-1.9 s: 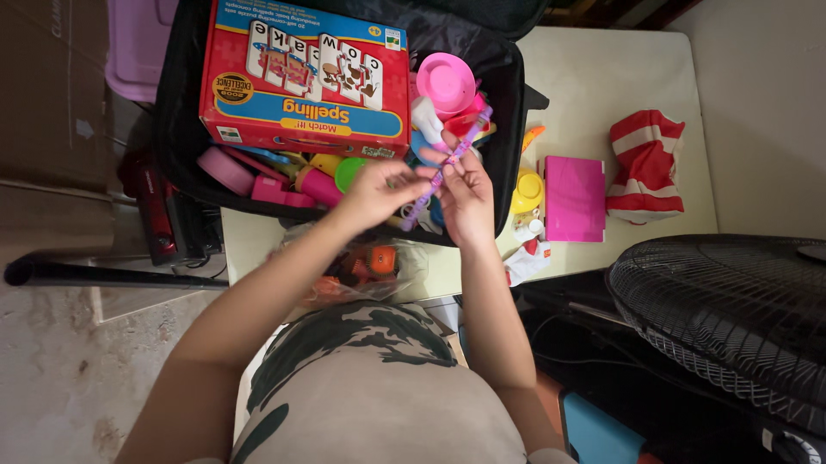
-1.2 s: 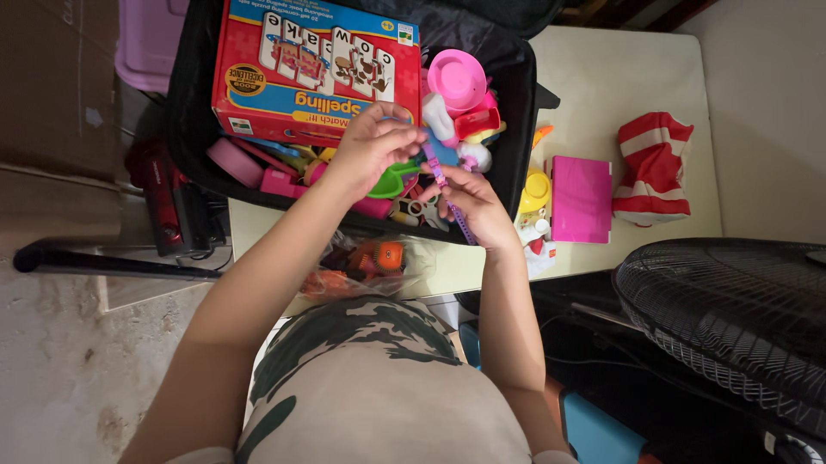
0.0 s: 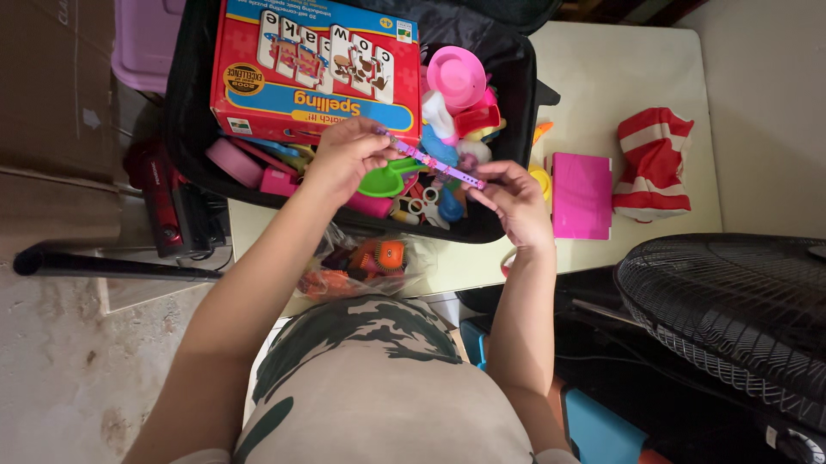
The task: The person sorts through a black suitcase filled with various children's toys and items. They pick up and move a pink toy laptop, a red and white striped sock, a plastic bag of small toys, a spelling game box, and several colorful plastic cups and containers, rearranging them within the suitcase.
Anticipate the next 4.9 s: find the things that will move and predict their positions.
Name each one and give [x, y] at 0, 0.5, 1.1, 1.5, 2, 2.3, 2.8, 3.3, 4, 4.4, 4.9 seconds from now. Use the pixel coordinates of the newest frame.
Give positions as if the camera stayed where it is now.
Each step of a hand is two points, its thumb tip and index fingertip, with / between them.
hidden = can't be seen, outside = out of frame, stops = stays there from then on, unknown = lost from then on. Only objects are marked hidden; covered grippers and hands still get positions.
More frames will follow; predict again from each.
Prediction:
purple toy bracelet strap: [434, 162] [431, 164] [455, 174] [444, 222] hidden hidden hidden hidden hidden hidden [456, 231]
pink and green balloon pump: [366, 205] [366, 205] [366, 205] [366, 205] [366, 205] [359, 195] [317, 192] [344, 163] [302, 221] [381, 222] [599, 171]
green toy scoop: [385, 179] [385, 179] [385, 179] [385, 179] [380, 176] [366, 173] [358, 176] stops
left hand: [384, 137]/[383, 131] [387, 143]/[386, 136] [400, 166]/[396, 145] [349, 217]/[368, 194] [350, 203]/[377, 174] [347, 199]/[362, 162] [277, 147]/[275, 145] [227, 141]/[213, 134] [234, 81]/[262, 119] [373, 153]/[377, 156] [370, 192]/[364, 180]
right hand: [483, 189]/[479, 169] [481, 185]/[486, 165] [485, 187]/[496, 169] [472, 217]/[468, 201] [420, 232]/[420, 204] [375, 219]/[387, 186] [369, 228]/[366, 190] [458, 173]/[438, 169] [366, 292]/[360, 237] [391, 284]/[394, 249] [558, 209]/[592, 204]

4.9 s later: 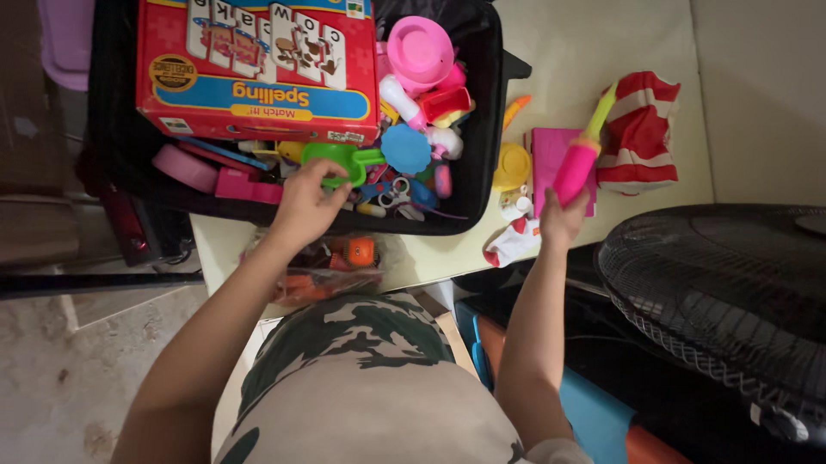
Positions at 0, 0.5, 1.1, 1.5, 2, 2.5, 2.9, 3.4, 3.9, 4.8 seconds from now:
pink and green balloon pump: [582, 155] [561, 162] [590, 185] stops
curved orange toy handle: [515, 110] [515, 110] [515, 110] [515, 110] [513, 117] [515, 129] [536, 153] [535, 146] [459, 118] [409, 184]
yellow toy teapot: [510, 166] [510, 166] [510, 166] [510, 166] [510, 166] [510, 166] [510, 166] [510, 166] [510, 166] [566, 125]
left hand: [350, 183]/[342, 171] [345, 195]/[340, 187] [351, 195]/[346, 188] [351, 196]/[346, 188] [351, 196]/[347, 190] [351, 194]/[347, 189] [353, 198]/[350, 191] [352, 199]/[349, 193] [356, 197]/[352, 190] [359, 195]/[356, 189]
right hand: [546, 191]/[581, 184] [532, 198]/[578, 184] [494, 164]/[501, 144] [497, 159]/[500, 141] [489, 163]/[490, 141] [526, 133]/[531, 116] [492, 139]/[503, 120] [507, 125]/[504, 113] [442, 182]/[440, 169] [543, 137]/[592, 116]

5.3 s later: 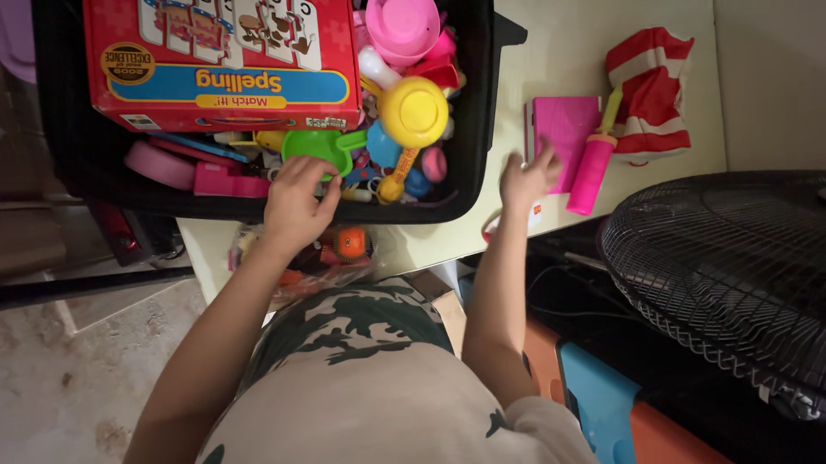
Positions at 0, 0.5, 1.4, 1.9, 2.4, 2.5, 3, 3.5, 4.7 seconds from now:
red spelling game box: [223, 54] [223, 54] [190, 16] outside outside outside outside outside outside
small white toy teacup: [518, 153] [521, 104] [325, 184] [325, 184] [325, 184] [325, 184] hidden hidden hidden
green toy scoop: [318, 151] [318, 151] [318, 151] [318, 151] [325, 160] [325, 166] [320, 175] [315, 181] [315, 181]
black and white lettered band: hidden hidden hidden hidden hidden hidden [46, 95] [46, 95] outside
small yellow plastic cup: hidden hidden [262, 125] [262, 125] [250, 130] [247, 131] [223, 140] outside outside
left hand: [336, 179]/[332, 174] [334, 181]/[329, 173] [97, 102]/[100, 70] [241, 115]/[230, 111] [291, 119]/[290, 105] [309, 129]/[306, 113] [403, 167]/[389, 146] [275, 83]/[272, 75] outside
right hand: [514, 154]/[540, 135] [518, 130]/[537, 111] [272, 95]/[207, 24] [268, 2]/outside [264, 0]/outside outside [264, 1]/outside [267, 0]/outside outside

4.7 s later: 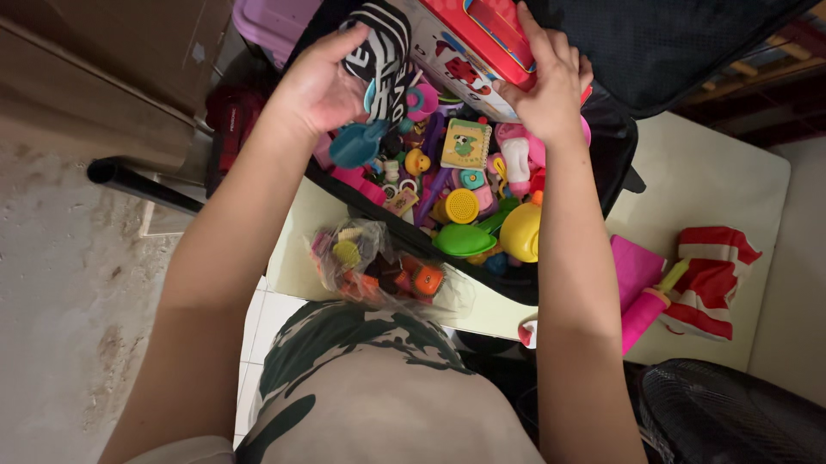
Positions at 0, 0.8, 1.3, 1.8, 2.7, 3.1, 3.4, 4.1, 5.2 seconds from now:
red spelling game box: [478, 45] [464, 48] [474, 57] [479, 58] [471, 58] [460, 53] stops
black and white lettered band: [383, 58] [517, 194] [465, 204] stops
teal plastic scoop: [356, 143] [498, 219] [457, 215] [438, 165] [502, 42] [503, 34] [496, 37] [504, 42] [503, 38]
pink toy furniture piece: [357, 182] [357, 182] [357, 182] [357, 182] [357, 182] [357, 182] hidden hidden [388, 87]
small pink cup with long handle: [421, 101] [421, 101] [421, 101] [421, 101] [425, 99] [403, 128] [384, 150] hidden hidden
left hand: [360, 26]/[388, 31] [502, 200]/[506, 179] [441, 154]/[429, 136] [422, 158]/[430, 144] [433, 106]/[436, 93] [414, 183]/[428, 137] [387, 194]/[393, 176] [377, 184]/[388, 160] [384, 73]/[371, 35]
right hand: [495, 91]/[522, 10] [494, 90]/[520, 11] [499, 89]/[526, 18] [502, 87]/[529, 22] [503, 84]/[514, 79] [503, 80]/[511, 73] [500, 97]/[520, 73] [506, 86]/[520, 67] [509, 87]/[528, 72]

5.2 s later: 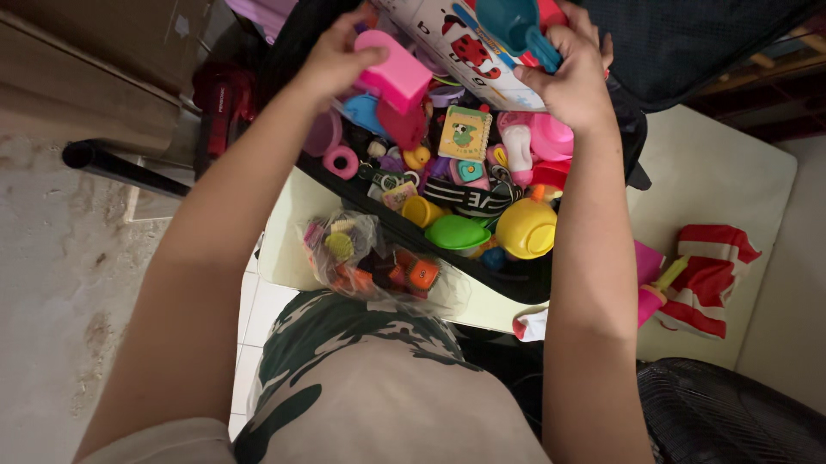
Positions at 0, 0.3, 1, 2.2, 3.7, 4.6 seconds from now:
pink toy furniture piece: [392, 71] [400, 106] [391, 133] [394, 127] [393, 101] [410, 97]
left hand: [387, 57]/[374, 16] [393, 108]/[386, 66] [350, 141]/[381, 122] [352, 110]/[367, 83] [402, 160]/[436, 126] [388, 158]/[396, 156]

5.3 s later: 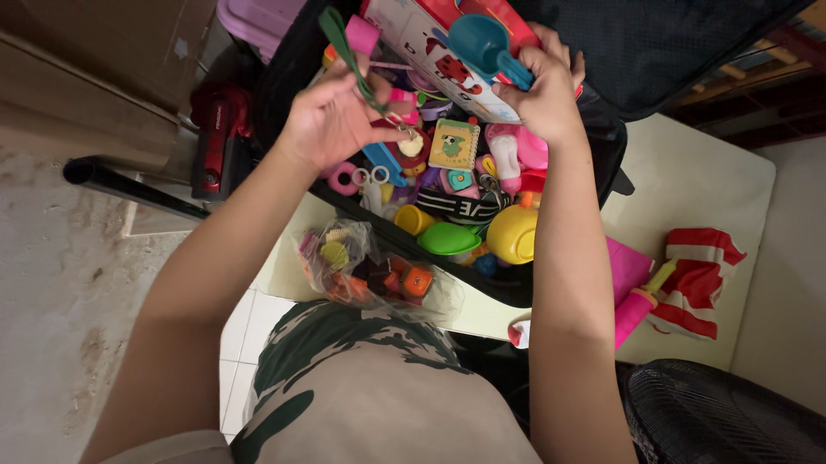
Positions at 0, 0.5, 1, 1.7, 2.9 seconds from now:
red spelling game box: [454, 54] [454, 52] [449, 49] [443, 43] [426, 35]
teal plastic scoop: [485, 45] [484, 48] [479, 51] [467, 68] [508, 55]
figure keychain with green strap: [385, 113] [352, 123] [364, 104] [360, 84] [457, 107]
left hand: [350, 77]/[365, 74] [350, 42]/[365, 56] [367, 36]/[375, 39] [352, 46]/[353, 35] [461, 71]/[469, 64]
right hand: [494, 92]/[513, 78] [493, 93]/[512, 80] [490, 95]/[508, 82] [482, 104]/[499, 93] [489, 102]/[477, 104]

